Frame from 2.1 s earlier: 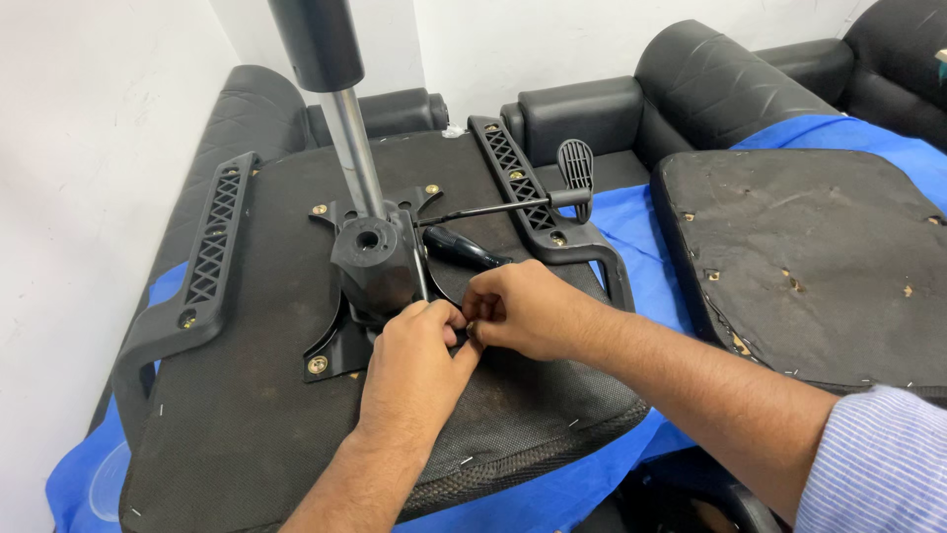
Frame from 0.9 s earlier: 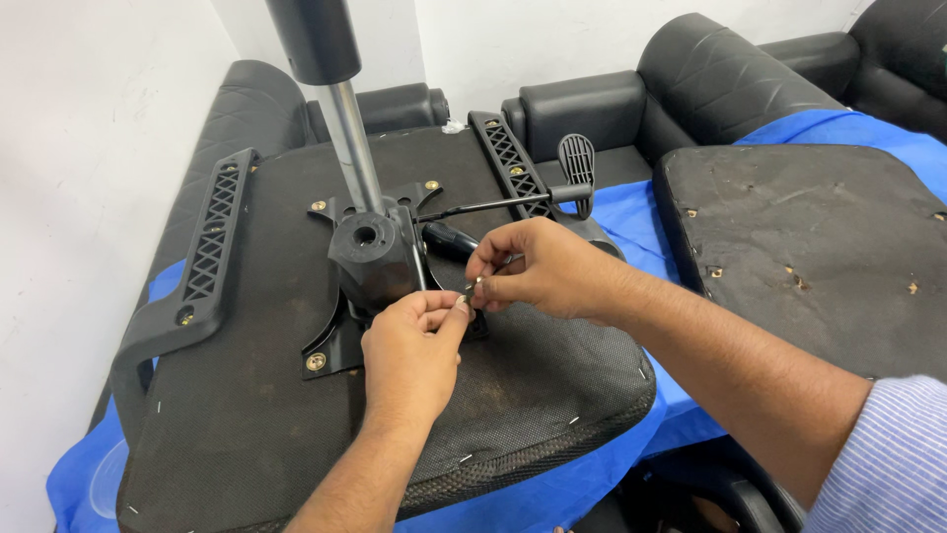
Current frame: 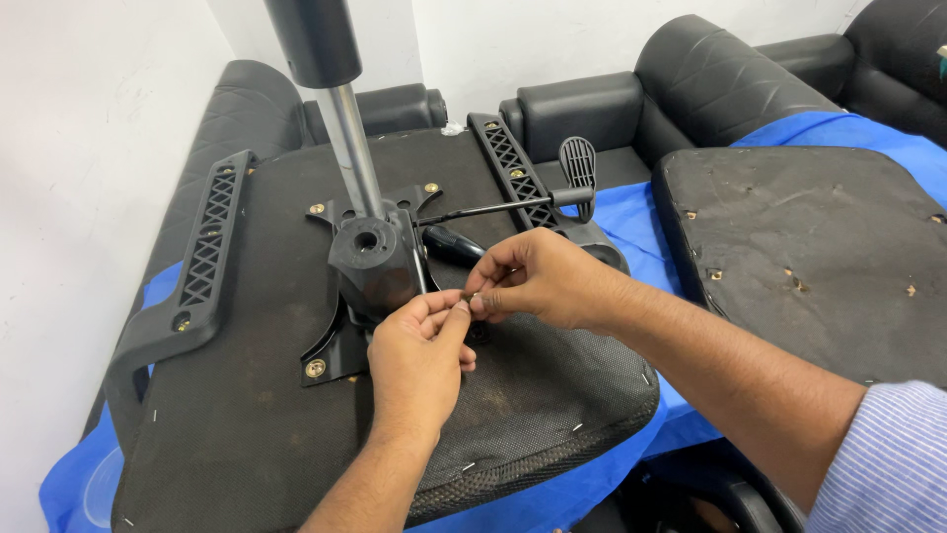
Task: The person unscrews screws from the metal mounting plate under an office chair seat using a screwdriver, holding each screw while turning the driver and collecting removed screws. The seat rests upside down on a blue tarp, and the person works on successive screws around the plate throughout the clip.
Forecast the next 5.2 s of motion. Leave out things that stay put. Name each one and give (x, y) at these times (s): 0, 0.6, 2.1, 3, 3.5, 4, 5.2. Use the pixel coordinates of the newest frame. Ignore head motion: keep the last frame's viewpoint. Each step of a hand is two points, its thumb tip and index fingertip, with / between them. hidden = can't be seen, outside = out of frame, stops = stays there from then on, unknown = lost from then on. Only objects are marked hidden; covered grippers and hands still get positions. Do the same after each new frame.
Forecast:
black-handled screwdriver: (457, 247) (457, 247) (457, 247) (457, 247) (457, 247) (457, 247) (500, 263)
clear plastic cup: (102, 489) (102, 489) hidden (71, 513) outside (246, 292) (245, 277)
brass screw: (468, 298) (468, 299) (83, 464) (43, 475) outside hidden hidden
left hand: (466, 305)/(470, 298) (466, 317)/(466, 290) (31, 488)/(46, 478) (97, 532)/outside outside (237, 312)/(230, 289) (377, 351)/(347, 322)
right hand: (476, 303)/(469, 299) (470, 302)/(483, 300) (80, 463)/(100, 455) (41, 471)/(63, 467) outside (255, 341)/(248, 321) (514, 288)/(518, 246)

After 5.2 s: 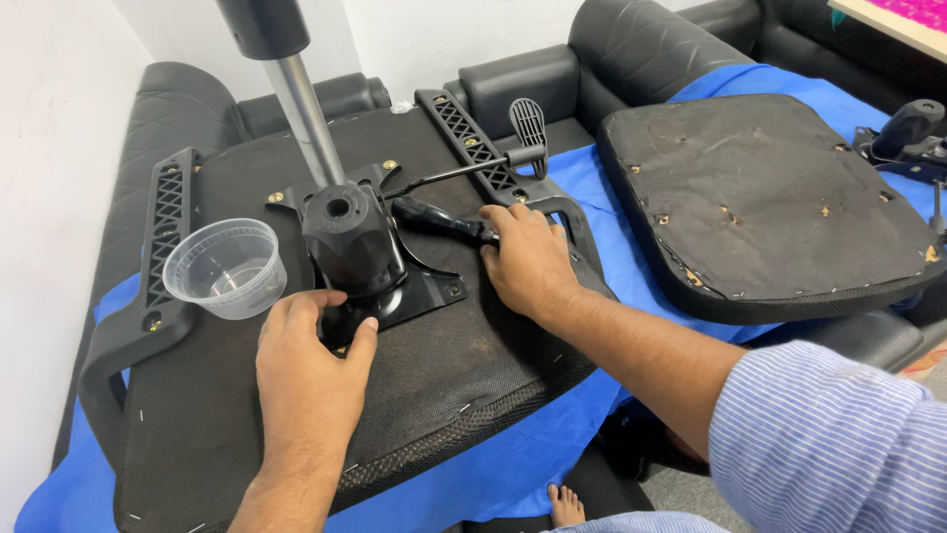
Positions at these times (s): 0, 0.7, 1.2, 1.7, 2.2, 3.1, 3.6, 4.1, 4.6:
black-handled screwdriver: (471, 231) (469, 179) (497, 183) (441, 232) (401, 230) (307, 225) (291, 230) (269, 232) (284, 228)
left hand: (370, 325)/(336, 302) (328, 324)/(326, 320) (319, 338)/(311, 323) (305, 346)/(290, 332) (300, 364)/(300, 337) (314, 346)/(305, 337) stops
right hand: (487, 252)/(485, 212) (458, 194)/(460, 206) (484, 197)/(479, 188) (420, 242)/(418, 252) (355, 280)/(366, 245) (282, 288)/(300, 264) (250, 268)/(272, 262) (241, 266)/(247, 235) (255, 271)/(265, 266)

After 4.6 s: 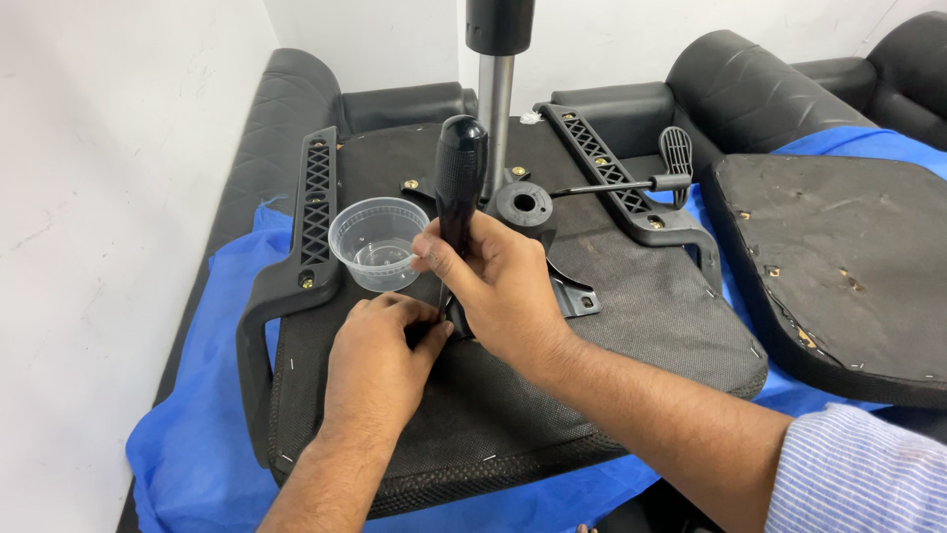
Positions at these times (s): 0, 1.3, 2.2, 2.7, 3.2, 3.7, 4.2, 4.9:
black-handled screwdriver: (456, 207) (444, 206) (427, 208) (430, 211) (428, 209) (424, 208) (430, 210) (432, 208)
right hand: (424, 244)/(425, 240) (420, 239)/(434, 225) (407, 257)/(424, 233) (407, 251)/(422, 236) (413, 258)/(423, 222) (405, 241)/(426, 219) (408, 245)/(430, 221) (415, 244)/(428, 219)

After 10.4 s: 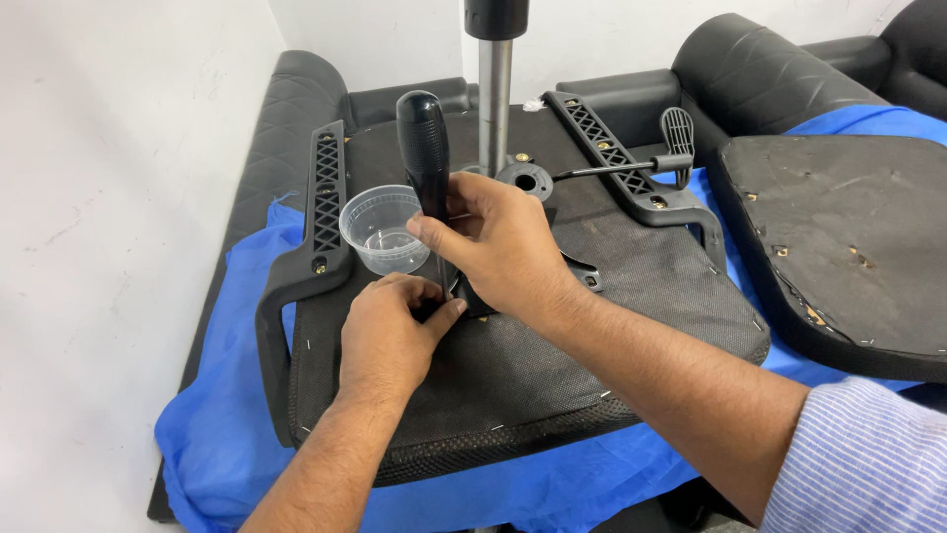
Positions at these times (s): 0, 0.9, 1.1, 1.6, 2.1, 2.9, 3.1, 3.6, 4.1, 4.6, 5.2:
right hand: (414, 226)/(424, 201) (412, 226)/(423, 184) (417, 224)/(425, 206) (419, 229)/(431, 183) (412, 226)/(431, 194) (412, 228)/(427, 201) (415, 227)/(432, 201) (411, 229)/(431, 203) (413, 223)/(431, 202) (421, 223)/(424, 194) (420, 216)/(434, 192)

